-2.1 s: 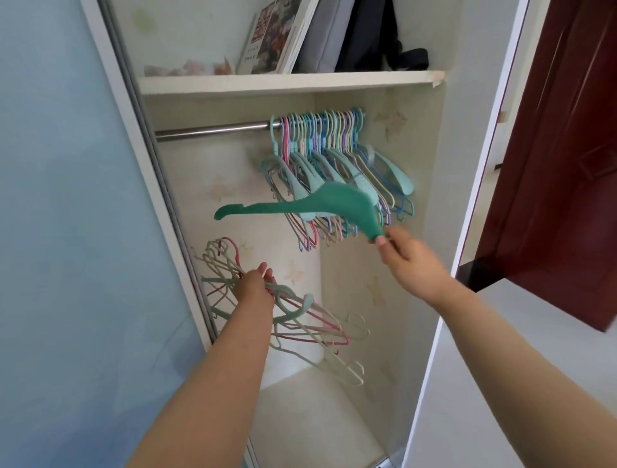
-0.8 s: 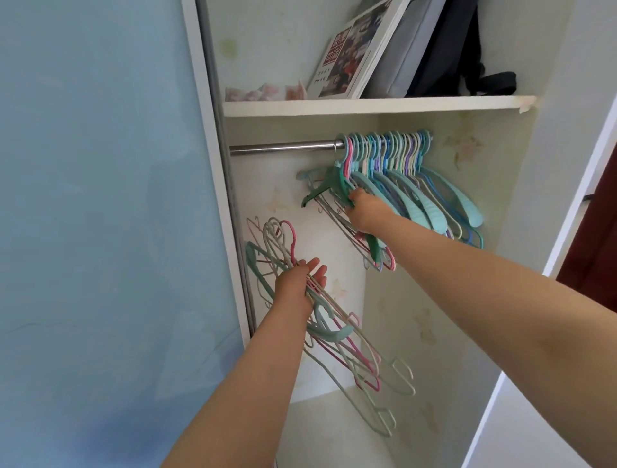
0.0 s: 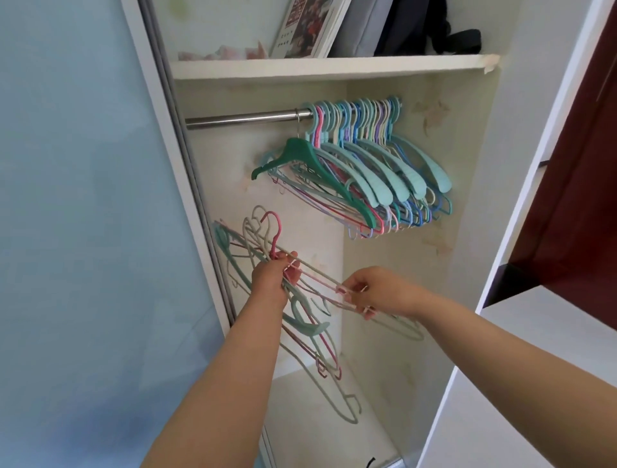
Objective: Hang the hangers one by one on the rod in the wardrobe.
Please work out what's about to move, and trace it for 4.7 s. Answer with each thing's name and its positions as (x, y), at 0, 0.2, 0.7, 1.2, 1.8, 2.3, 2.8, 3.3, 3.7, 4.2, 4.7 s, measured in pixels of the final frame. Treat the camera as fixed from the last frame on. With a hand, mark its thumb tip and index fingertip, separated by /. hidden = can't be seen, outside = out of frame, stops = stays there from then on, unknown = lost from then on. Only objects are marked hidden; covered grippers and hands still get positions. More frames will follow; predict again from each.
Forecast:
bunch of assorted hangers: (288, 297) (285, 298) (292, 321) (291, 323) (283, 307) (279, 294) (290, 295) (280, 306) (282, 324) (280, 322) (282, 306)
cream wire hanger: (339, 291) (347, 279) (392, 358) (349, 318) (293, 197) (306, 183) stops
pale pink wire hanger: hidden (305, 322) (316, 350) (314, 357) (303, 322) (291, 297) (301, 284) (312, 282) (346, 297) (303, 298) (280, 224)
bright pink wire hanger: (308, 323) (298, 321) (303, 342) (300, 348) (295, 327) (293, 312) (301, 297) (293, 312) (293, 349) (291, 351) (286, 309)
light teal plastic hanger: (274, 285) (271, 287) (275, 306) (273, 309) (275, 307) (267, 295) (270, 280) (267, 296) (275, 320) (274, 317) (275, 301)
pale green wire hanger: (308, 347) (304, 358) (311, 381) (306, 386) (303, 366) (298, 362) (310, 349) (300, 378) (302, 388) (299, 380) (304, 355)
left hand: (290, 257)/(290, 255) (283, 269)/(286, 261) (283, 285)/(290, 279) (280, 285)/(286, 282) (281, 260)/(272, 257) (276, 247)/(276, 246) (286, 249)/(286, 246) (289, 274)/(285, 273) (274, 286)/(274, 285) (269, 277)/(266, 275) (276, 257)/(268, 259)
right hand: (345, 298)/(342, 296) (368, 289)/(363, 288) (406, 323)/(394, 318) (372, 354)/(384, 311) (304, 221)/(305, 229) (308, 182)/(313, 205) (308, 290)/(308, 310) (358, 280)/(370, 269) (377, 302)/(397, 295) (354, 299)/(362, 303) (334, 262)/(322, 266)

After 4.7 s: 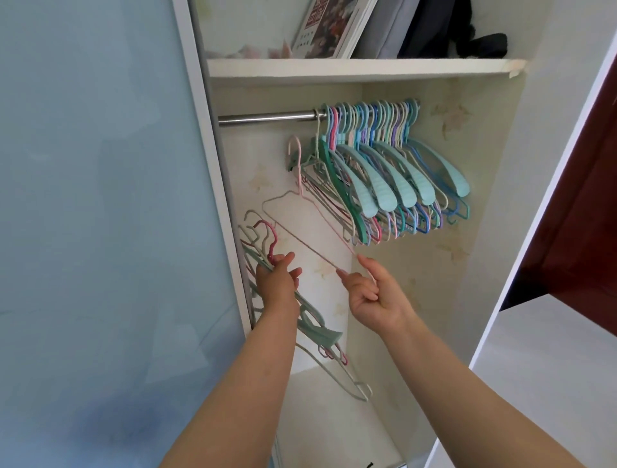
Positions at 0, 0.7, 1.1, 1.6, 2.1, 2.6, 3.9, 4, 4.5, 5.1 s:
bunch of assorted hangers: (297, 304) (296, 288) (309, 293) (299, 303) (298, 315) (290, 301) (294, 297) (294, 297) (296, 303) (306, 297)
pale pink wire hanger: (308, 221) (322, 186) (327, 192) (327, 192) (327, 192) (327, 192) (327, 192) hidden hidden hidden
bright pink wire hanger: (301, 308) (310, 285) (328, 296) (323, 295) (341, 284) (320, 172) (337, 193) stops
cream wire hanger: hidden hidden (321, 309) (314, 320) (315, 327) (302, 307) (337, 252) (337, 229) (309, 183) (336, 193)
light teal plastic hanger: (290, 299) (285, 283) (296, 277) (289, 291) (291, 307) (282, 289) (284, 277) (283, 278) (290, 298) (287, 286)
pale green wire hanger: (319, 354) (317, 349) (336, 352) (325, 367) (330, 375) (313, 369) (320, 351) (323, 359) (322, 360) (337, 337)
left hand: (292, 256)/(284, 257) (294, 251)/(293, 243) (313, 258)/(311, 248) (299, 267)/(305, 264) (282, 276)/(290, 276) (292, 263)/(292, 258) (294, 258)/(298, 252) (284, 255)/(294, 253) (287, 263)/(292, 257) (309, 264)/(308, 260)
right hand: (354, 262)/(338, 266) (344, 205)/(342, 211) (325, 325)/(330, 328) (380, 318)/(384, 343) (412, 294)/(414, 309) (348, 192)/(343, 199) (371, 270)/(366, 289) (373, 250)/(366, 269) (334, 195)/(333, 208) (357, 243)/(365, 229)

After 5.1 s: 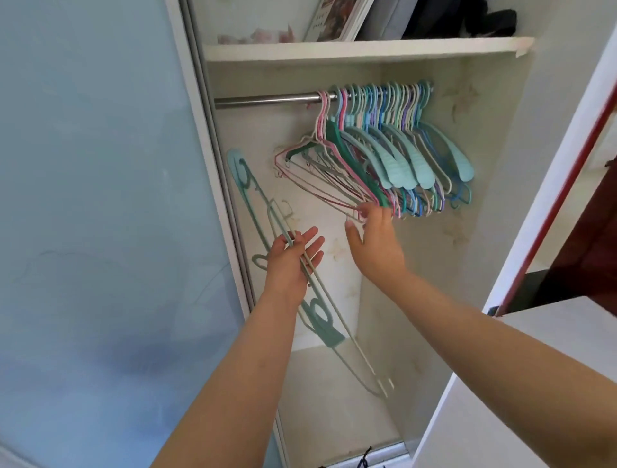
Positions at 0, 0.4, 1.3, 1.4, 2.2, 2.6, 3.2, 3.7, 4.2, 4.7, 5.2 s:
light teal plastic hanger: (281, 256) (286, 261) (326, 277) (327, 282) (327, 277) (353, 346) (359, 343) (337, 298) (333, 277) (366, 272) (318, 178)
pale green wire hanger: (323, 305) (331, 299) (357, 310) (356, 315) (318, 348) (313, 341) (321, 352) (301, 322) (277, 315) (282, 308) (290, 299)
left hand: (303, 238)/(302, 234) (302, 239)/(300, 234) (286, 244)/(324, 255) (311, 242)/(327, 263) (304, 269)/(322, 276) (313, 280)/(312, 280) (323, 285)/(333, 280) (278, 259)/(286, 263) (263, 254)/(278, 257) (271, 255)/(286, 249) (278, 232)/(287, 225)
right hand: (349, 221)/(359, 209) (363, 345)/(359, 347) (380, 342)/(377, 358) (373, 349)/(375, 362) (345, 326)/(342, 339) (385, 340)/(393, 356) (411, 328)/(421, 342) (383, 292)/(374, 289) (381, 245)/(379, 252) (418, 254)/(415, 254) (355, 187)/(345, 163)

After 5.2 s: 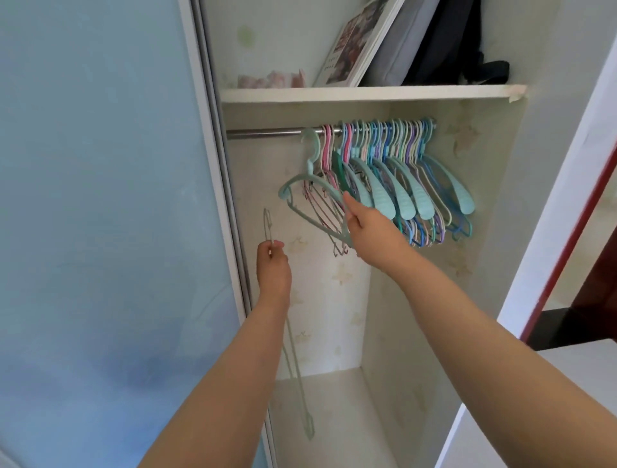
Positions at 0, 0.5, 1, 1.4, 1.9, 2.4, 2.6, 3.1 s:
light teal plastic hanger: (317, 203) (329, 177) (325, 179) (332, 177) stops
pale green wire hanger: (285, 318) (284, 275) (290, 270) (288, 259) (305, 191) (313, 189) (312, 188) (325, 185)
left hand: (277, 252)/(286, 245) (275, 238)/(287, 237) (294, 250)/(302, 249) (324, 259)/(328, 261) (304, 255)/(301, 244) (302, 258)/(302, 249) (302, 259)/(303, 251) (295, 263)/(296, 257)
right hand: (350, 212)/(342, 190) (327, 180)/(328, 173) (330, 174)/(332, 186) (319, 227)/(337, 240) (355, 195)/(352, 188) (351, 202)/(347, 192) (351, 203)/(347, 191) (344, 224)/(344, 218)

